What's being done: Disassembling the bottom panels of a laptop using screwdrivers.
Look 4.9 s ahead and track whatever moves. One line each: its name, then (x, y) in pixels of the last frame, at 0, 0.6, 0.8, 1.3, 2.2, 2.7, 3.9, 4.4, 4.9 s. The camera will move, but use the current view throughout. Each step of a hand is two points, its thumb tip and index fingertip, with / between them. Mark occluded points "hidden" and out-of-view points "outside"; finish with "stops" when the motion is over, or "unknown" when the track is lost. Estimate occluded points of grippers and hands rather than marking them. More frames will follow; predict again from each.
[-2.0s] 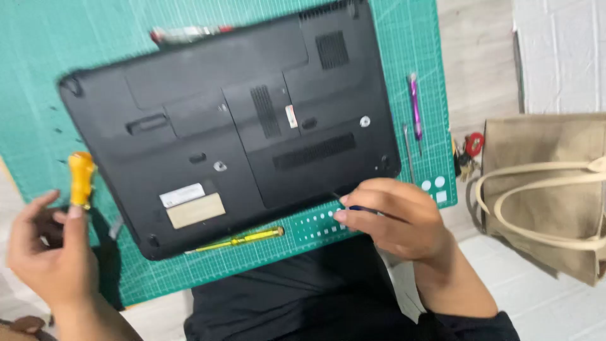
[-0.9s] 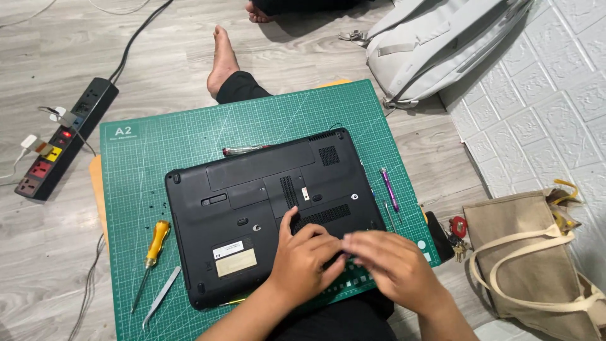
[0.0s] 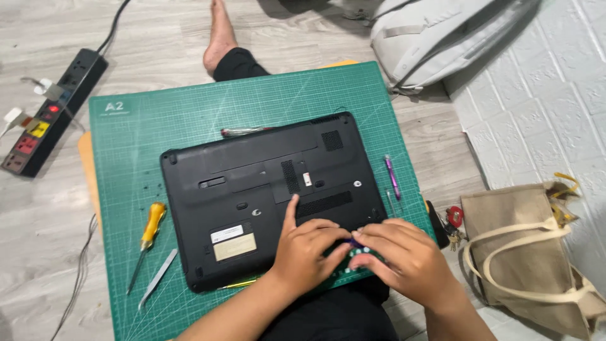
blue-handled screwdriver: (355, 243) (351, 241) (353, 242) (351, 235) (353, 237) (347, 237) stops
left hand: (346, 244)/(345, 235) (345, 244)/(348, 236) (348, 249)/(349, 227) (349, 248)/(349, 226) (349, 247)/(348, 228) (354, 248)/(350, 224) (343, 249)/(346, 218) (344, 253)/(343, 224) (347, 252)/(341, 231)
right hand: (354, 259)/(358, 240) (380, 261)/(354, 244) (362, 249)/(367, 238) (360, 245)/(364, 234) (349, 242)/(364, 237) (356, 246)/(356, 236) (353, 242)/(355, 231) (350, 245)/(355, 232) (342, 251)/(358, 242)

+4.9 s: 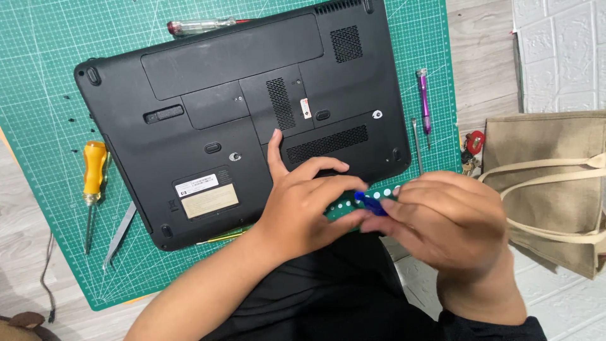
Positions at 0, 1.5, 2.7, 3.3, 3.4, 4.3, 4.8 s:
blue-handled screwdriver: (370, 203) (375, 214) (340, 219) (349, 231) (347, 241) (338, 249) (333, 244)
large screwdriver with chunky yellow-orange handle: (92, 191) (92, 191) (92, 191) (92, 191) (92, 191) (92, 191) (68, 192)
left hand: (364, 212)/(361, 188) (365, 207)/(362, 197) (233, 251)/(227, 239) (261, 259)/(256, 236) (287, 265)/(281, 237) (271, 270)/(274, 257) (84, 212)/(81, 203)
right hand: (363, 219)/(386, 211) (361, 236)/(389, 214) (359, 234)/(360, 223) (366, 239)/(375, 230) (366, 246)/(374, 239) (361, 254)/(366, 245) (355, 245)/(356, 233)

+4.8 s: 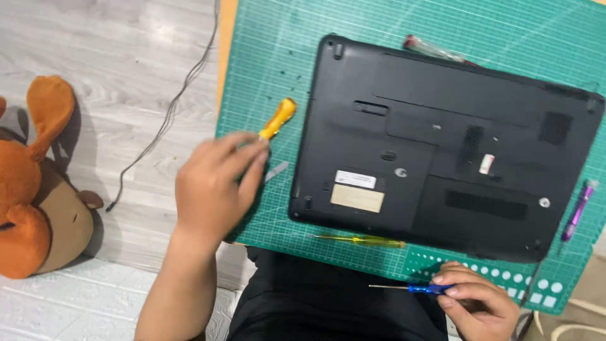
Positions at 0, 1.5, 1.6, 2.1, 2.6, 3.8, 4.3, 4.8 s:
blue-handled screwdriver: (415, 289) (457, 309) (459, 312) (455, 314) (433, 291) (446, 324) (452, 338) (469, 330)
large screwdriver with chunky yellow-orange handle: (268, 132) (284, 153) stops
left hand: (260, 152)/(264, 144) (255, 148)/(255, 135) (252, 153)/(254, 137) (240, 145)/(226, 142) (240, 146)/(237, 145) (398, 287)/(403, 278) (408, 286)/(412, 279) (416, 289)/(432, 266)
right hand: (438, 303)/(450, 293) (489, 311)/(490, 290) (492, 317)/(494, 295) (490, 312)/(486, 301) (469, 293)/(461, 280) outside outside outside

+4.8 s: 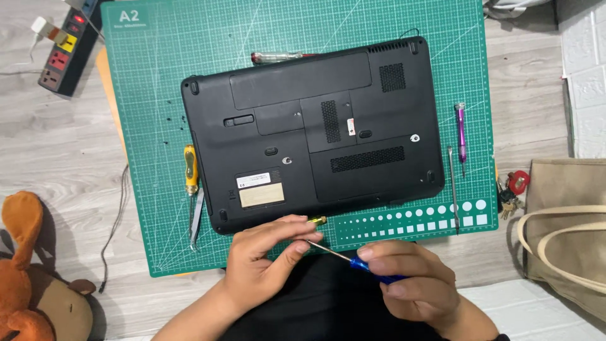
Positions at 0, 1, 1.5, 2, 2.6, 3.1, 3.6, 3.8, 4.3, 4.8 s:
blue-handled screwdriver: (359, 264) (406, 216) (396, 220) (390, 209) (392, 207) (394, 213) (401, 211) (406, 210) (411, 211) (415, 215)
left hand: (311, 248)/(313, 225) (330, 205)/(333, 189) (328, 205)/(332, 188) (328, 205)/(332, 189) (367, 214)/(376, 188) (390, 214)/(396, 194) (382, 211)/(389, 189) (372, 199)/(380, 183) (374, 202)/(378, 188) (372, 202)/(373, 192)
right hand: (374, 289)/(394, 287) (422, 230)/(433, 224) (402, 237)/(412, 239) (391, 225)/(401, 222) (381, 213)/(411, 211) (398, 220)/(410, 213) (399, 226)/(407, 213) (404, 221)/(415, 211) (409, 222)/(424, 214) (422, 228)/(436, 219)

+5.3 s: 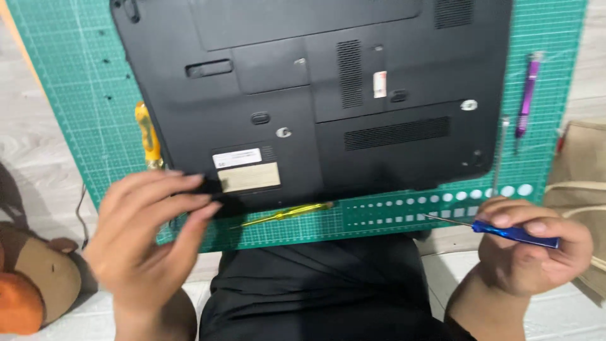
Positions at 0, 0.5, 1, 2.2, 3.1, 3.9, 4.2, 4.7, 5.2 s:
blue-handled screwdriver: (489, 228) (549, 223) (578, 213) (548, 235) (480, 209) (454, 228) (468, 219) (467, 213) (476, 213)
left hand: (216, 205)/(202, 201) (164, 228)/(149, 225) (151, 260)/(162, 231) (267, 239)/(257, 232) (290, 221)/(281, 225) (291, 218)/(286, 220) (368, 242)/(368, 244) (392, 211)/(393, 211) (390, 211)/(406, 199)
right hand: (529, 251)/(535, 227) (592, 242)/(579, 222) outside outside (510, 246)/(529, 218) (456, 253)/(480, 250) (487, 253)/(504, 234) (478, 244)/(504, 226) (499, 250)/(521, 224)

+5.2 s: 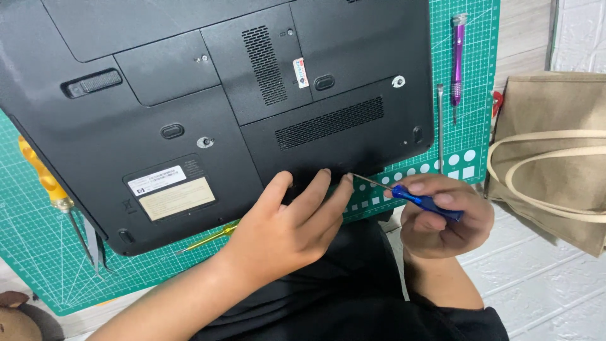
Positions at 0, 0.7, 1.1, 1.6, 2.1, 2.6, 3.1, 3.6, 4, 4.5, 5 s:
blue-handled screwdriver: (404, 193) (408, 261) (390, 272) (353, 276) (353, 259) (492, 182) (475, 175) (467, 173) (478, 173) (486, 162) (487, 157)
left hand: (324, 205)/(338, 190) (329, 258)/(324, 258) (330, 252)/(324, 243) (312, 223)/(317, 216) (318, 212)/(320, 192) (283, 189)/(278, 178) (279, 188)/(272, 173) (285, 191)/(282, 175) (408, 177)/(428, 148) (410, 163)/(433, 138) (411, 165)/(426, 148)
right hand: (428, 228)/(447, 197) (451, 296)/(453, 261) (413, 303)/(433, 284) (353, 325)/(376, 318) (350, 301)/(368, 293) (523, 211)/(541, 197) (499, 196)/(515, 191) (474, 194)/(498, 182) (503, 201)/(509, 179) (522, 181)/(525, 155) (532, 167)/(533, 147)

